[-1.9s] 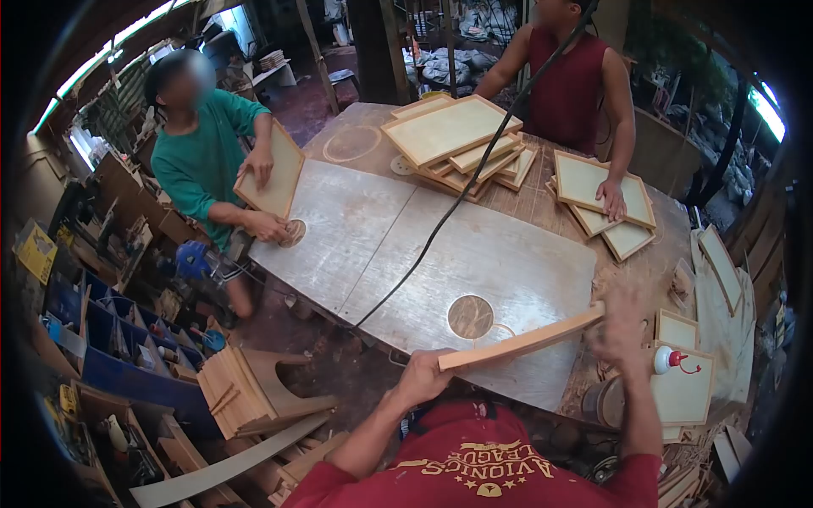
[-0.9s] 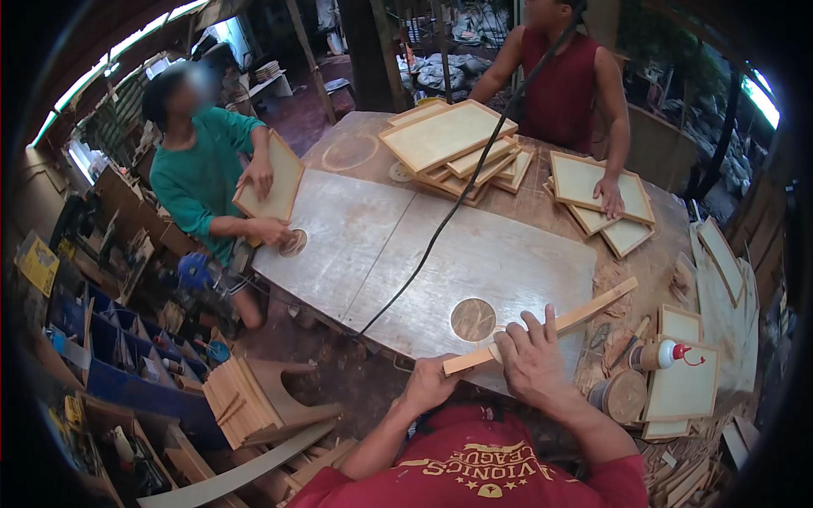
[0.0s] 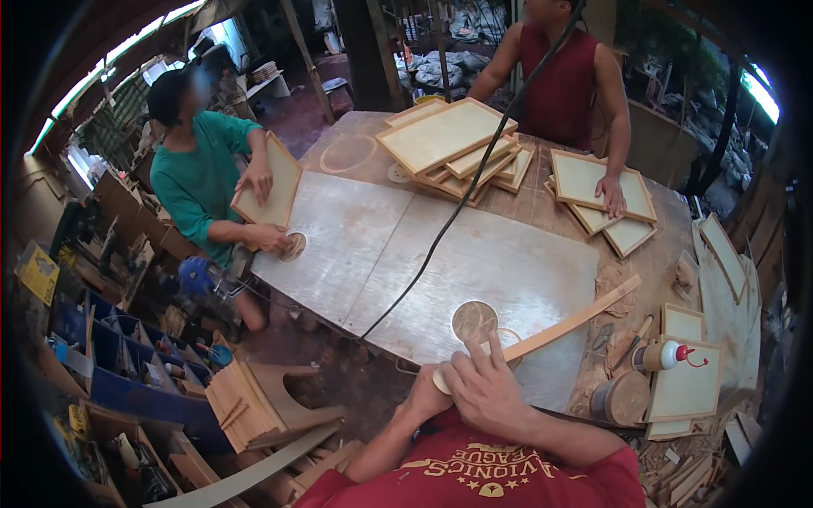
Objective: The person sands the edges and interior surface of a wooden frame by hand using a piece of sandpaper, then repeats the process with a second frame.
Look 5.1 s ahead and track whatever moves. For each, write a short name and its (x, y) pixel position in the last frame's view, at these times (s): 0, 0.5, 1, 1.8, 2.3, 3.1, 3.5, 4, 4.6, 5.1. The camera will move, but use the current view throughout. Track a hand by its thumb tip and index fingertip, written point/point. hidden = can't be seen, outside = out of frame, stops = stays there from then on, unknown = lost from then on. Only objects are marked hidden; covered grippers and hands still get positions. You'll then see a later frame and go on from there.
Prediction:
wooden frame with pale plywood panel: (546, 335) (549, 330) (555, 326) (512, 327) (552, 322) (547, 306) (544, 300) (531, 294) (516, 308) (558, 312)
pale round sandpaper disc: (443, 378) (458, 367) hidden hidden hidden hidden (590, 309) (590, 309) (592, 306) (645, 259)
left hand: (469, 385)/(462, 375) (467, 373)/(466, 367) (471, 369)/(474, 362) (430, 336)/(423, 313) (498, 330)/(496, 311) (511, 320)/(509, 293) (502, 326)/(495, 290) (479, 325)/(461, 291) (468, 340)/(451, 311) (521, 331)/(519, 308)
right hand: (456, 390)/(449, 364) (467, 381)/(457, 350) (488, 374)/(498, 336) (598, 315)/(602, 297) (634, 292)/(635, 280) (608, 302)/(630, 278) (558, 356)/(573, 335) (549, 345)/(562, 322) (583, 318)/(588, 310) (654, 310)/(661, 288)

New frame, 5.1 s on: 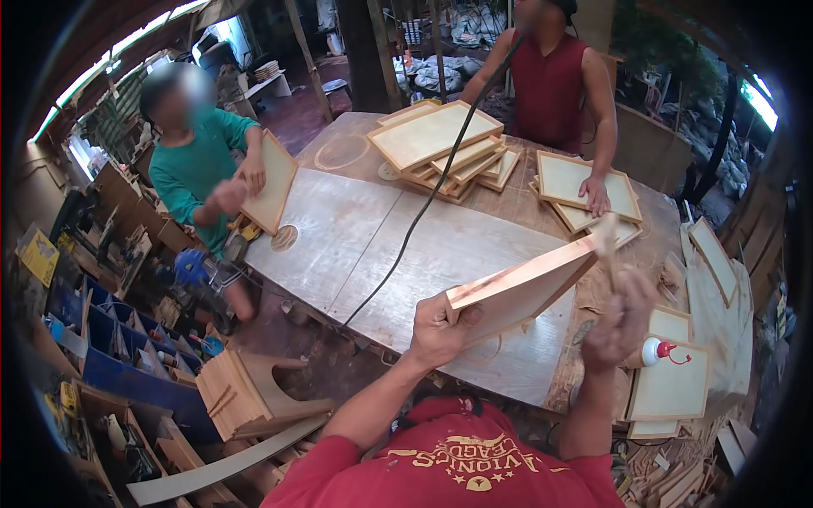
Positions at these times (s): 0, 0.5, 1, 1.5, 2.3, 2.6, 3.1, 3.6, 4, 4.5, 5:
wooden frame with pale plywood panel: (518, 292) (514, 298) (558, 266) (556, 257) (517, 285) (555, 269) (552, 267) (542, 259) (501, 287) (546, 251) (535, 262)
pale round sandpaper disc: (606, 241) (566, 237) (467, 305) (465, 303) hidden hidden hidden (439, 303) (440, 306) (441, 309) (438, 319)
left hand: (481, 308)/(481, 288) (486, 315)/(486, 296) (485, 317)/(482, 304) (478, 319)/(474, 311) (481, 317)/(479, 294) (479, 315)/(479, 306) (488, 311)/(493, 290) (484, 307)/(481, 295) (480, 318)/(477, 306) (473, 319)/(471, 307) (476, 306)/(477, 289)
right hand: (617, 292)/(624, 270) (566, 291)/(579, 244) (455, 342)/(464, 278) (448, 328)/(455, 281) (487, 292)/(509, 253) (424, 339)/(460, 287) (417, 353)/(452, 287) (414, 356)/(450, 288) (463, 328)/(500, 264) (424, 342)/(453, 291) (402, 352)/(431, 294)

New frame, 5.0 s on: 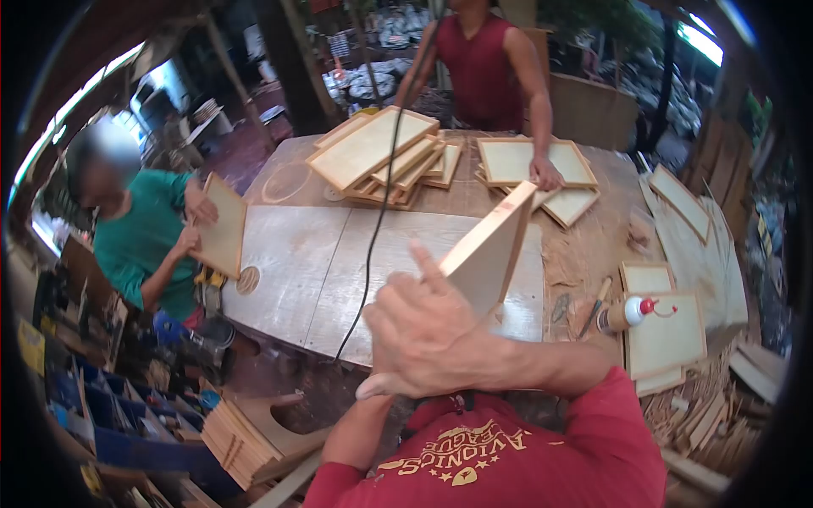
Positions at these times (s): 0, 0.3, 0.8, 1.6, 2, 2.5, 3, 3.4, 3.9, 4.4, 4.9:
wooden frame with pale plywood panel: (485, 259) (493, 260) (492, 253) (443, 320) (475, 272) (433, 323) (455, 326) (519, 284) (489, 296) (502, 310) (489, 312)
pale round sandpaper disc: (392, 342) (390, 350) (403, 324) (508, 265) (378, 334) (459, 285) (510, 266) (564, 245) (550, 236) (435, 320) (396, 334)
left hand: (435, 316)/(432, 298) (435, 324)/(435, 311) (421, 345)/(409, 309) (407, 348)/(407, 317) (403, 346)/(407, 335) (408, 344)/(404, 311) (408, 317)/(379, 261) (500, 283)/(489, 261) (432, 294)/(423, 288) (418, 330)/(412, 322) (416, 339)/(412, 329)
right hand: (364, 380)/(380, 319) (383, 382)/(387, 326) (392, 376)/(407, 299) (504, 287)/(502, 246) (391, 355)/(376, 319) (470, 291)/(453, 269) (515, 275)/(504, 241) (546, 264)/(548, 225) (549, 276)/(553, 220) (439, 328)/(434, 304) (412, 341)/(401, 320)

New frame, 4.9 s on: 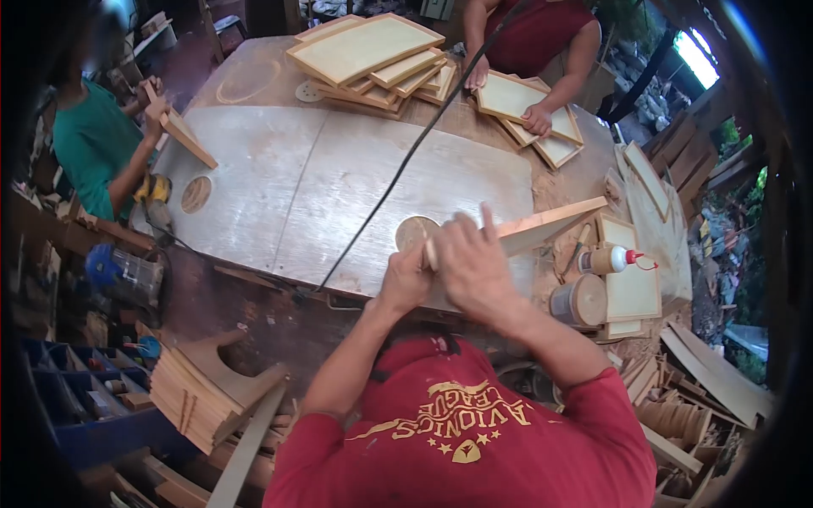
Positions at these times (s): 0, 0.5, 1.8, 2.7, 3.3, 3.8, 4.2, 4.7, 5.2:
wooden frame with pale plywood panel: (527, 234) (513, 238) (544, 234) (548, 224) (558, 221) (555, 217) (558, 221) (506, 249) (479, 248)
pale round sandpaper disc: (432, 251) (427, 268) (457, 255) (437, 255) (435, 259) (444, 257) (440, 253) (465, 247) (488, 241)
left hand: (439, 259)/(435, 247) (440, 271)/(433, 260) (442, 279)/(445, 270) (455, 273)/(446, 267) (452, 271)/(445, 266) (446, 271)/(440, 266) (447, 273)/(440, 266) (452, 276)/(444, 266) (399, 276)/(394, 265)
right hand: (452, 260)/(441, 234) (446, 273)/(437, 244) (474, 289)/(447, 265) (455, 265)/(436, 252) (454, 276)/(434, 264) (460, 255)/(430, 256) (458, 263)/(440, 259) (462, 216)/(438, 220) (504, 259)/(484, 232)

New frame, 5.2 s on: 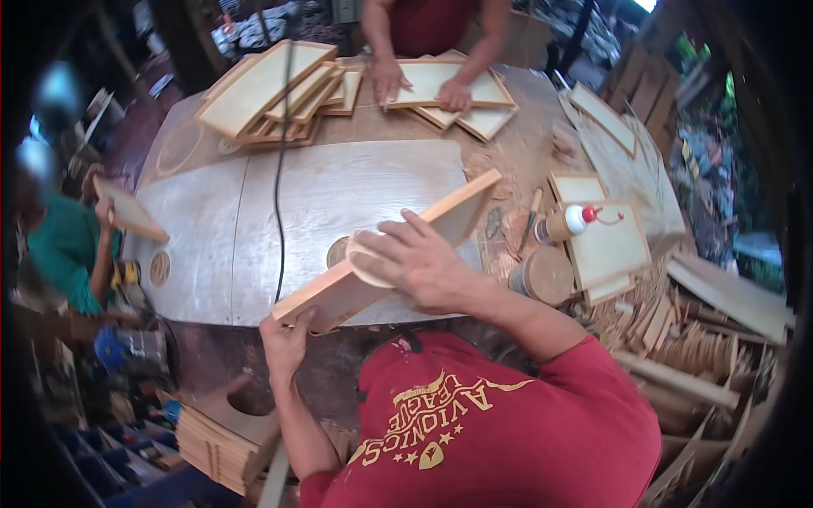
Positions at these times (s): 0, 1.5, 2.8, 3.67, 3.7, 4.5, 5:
wooden frame with pale plywood panel: (387, 260) (422, 242) (403, 260) (342, 228) (338, 220) (349, 234) (371, 247)
pale round sandpaper disc: (371, 260) (501, 193) (481, 187) (463, 254) (457, 254) (470, 299) (479, 286)
left hand: (311, 310)/(305, 300) (413, 239)/(402, 227) (459, 250)/(454, 240) (286, 279)/(277, 278) (279, 279)/(271, 280) (306, 276)/(310, 265) (338, 275)/(338, 261)
right hand: (397, 273)/(362, 254) (499, 222)/(509, 189) (489, 215)/(481, 172) (464, 266)/(465, 240) (460, 267)/(460, 241) (469, 307)/(475, 296) (478, 294)/(476, 291)

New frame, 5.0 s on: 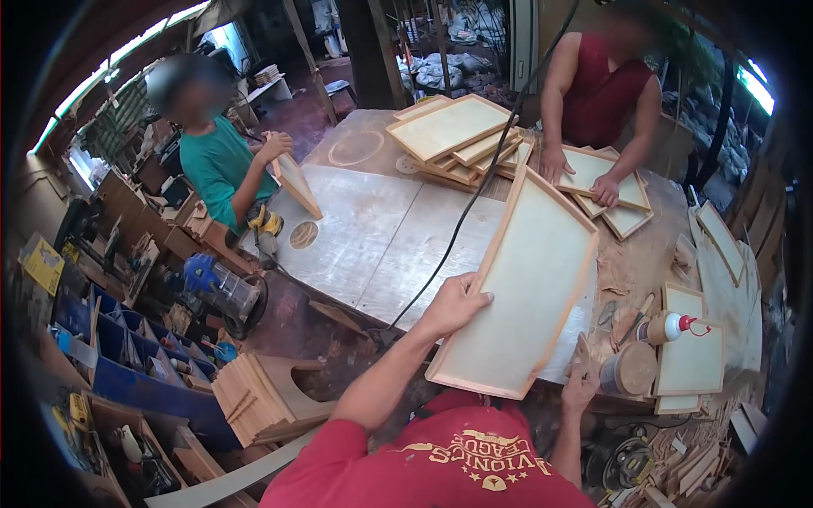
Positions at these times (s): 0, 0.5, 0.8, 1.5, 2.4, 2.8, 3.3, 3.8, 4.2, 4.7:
wooden frame with pale plywood panel: (523, 286) (538, 314) (542, 325) (546, 298) (516, 319) (516, 317) (513, 312) stops
pale round sandpaper disc: (581, 357) (592, 378) (596, 380) (591, 373) (560, 343) (564, 292) (501, 287) (479, 270) (471, 278) (482, 257)
left hand: (491, 297)/(492, 288) (500, 324)/(506, 309) (493, 337)/(498, 318) (502, 320)/(508, 300) (475, 313)/(470, 298) (476, 319)/(473, 297) stops
right hand: (578, 363)/(577, 361) (591, 386)/(592, 373) (593, 385)/(593, 376) (591, 377)/(594, 364) (562, 344)/(574, 337) (567, 297)/(570, 284) (499, 284)/(508, 275) (478, 263)/(484, 255) (473, 277)/(481, 271) (482, 254)/(488, 251)

